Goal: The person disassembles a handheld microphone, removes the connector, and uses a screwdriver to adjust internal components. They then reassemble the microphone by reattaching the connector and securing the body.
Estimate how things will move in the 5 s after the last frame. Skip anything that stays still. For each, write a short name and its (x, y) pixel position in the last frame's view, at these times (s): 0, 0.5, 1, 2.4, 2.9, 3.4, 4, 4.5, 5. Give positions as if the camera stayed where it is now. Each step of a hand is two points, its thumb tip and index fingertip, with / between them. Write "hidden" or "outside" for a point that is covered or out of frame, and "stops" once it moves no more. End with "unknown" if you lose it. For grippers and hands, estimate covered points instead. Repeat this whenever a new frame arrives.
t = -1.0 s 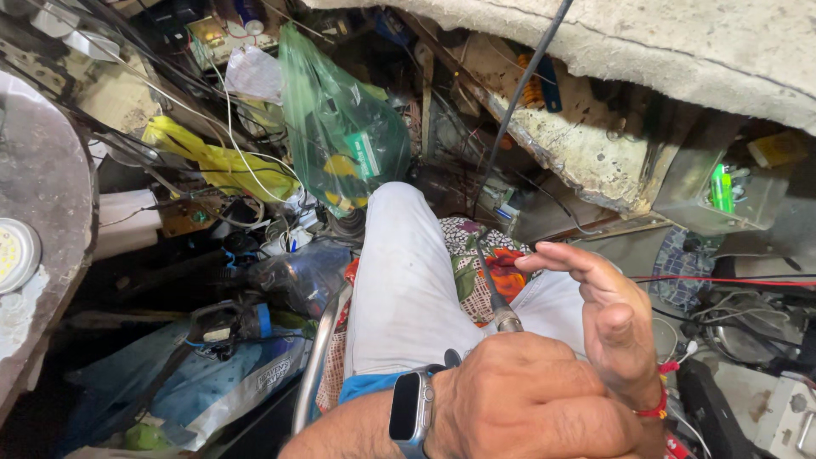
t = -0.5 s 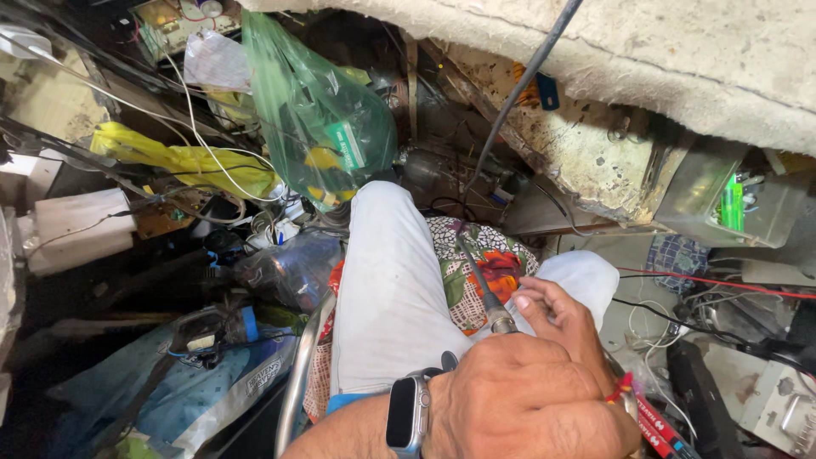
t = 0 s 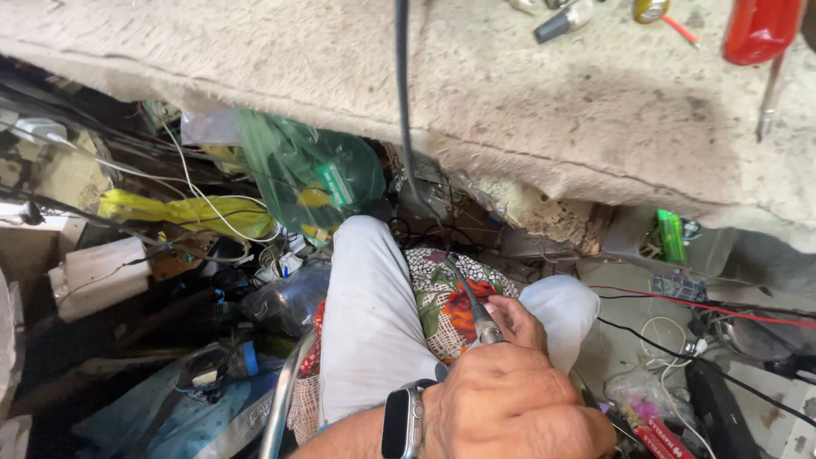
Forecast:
wired handheld microphone with silver grille: (490, 335) (430, 276) outside outside outside outside outside (281, 458) outside
left hand: (578, 444)/(591, 427) (471, 312)/(486, 286) outside/(451, 400) outside outside outside outside outside outside
right hand: (487, 304)/(488, 297) (486, 299)/(489, 284) (486, 385)/(495, 388) (455, 330)/(459, 315) (474, 316)/(481, 301) (434, 348)/(442, 318) (395, 398)/(396, 359) (401, 393)/(407, 357) (488, 341)/(508, 313)

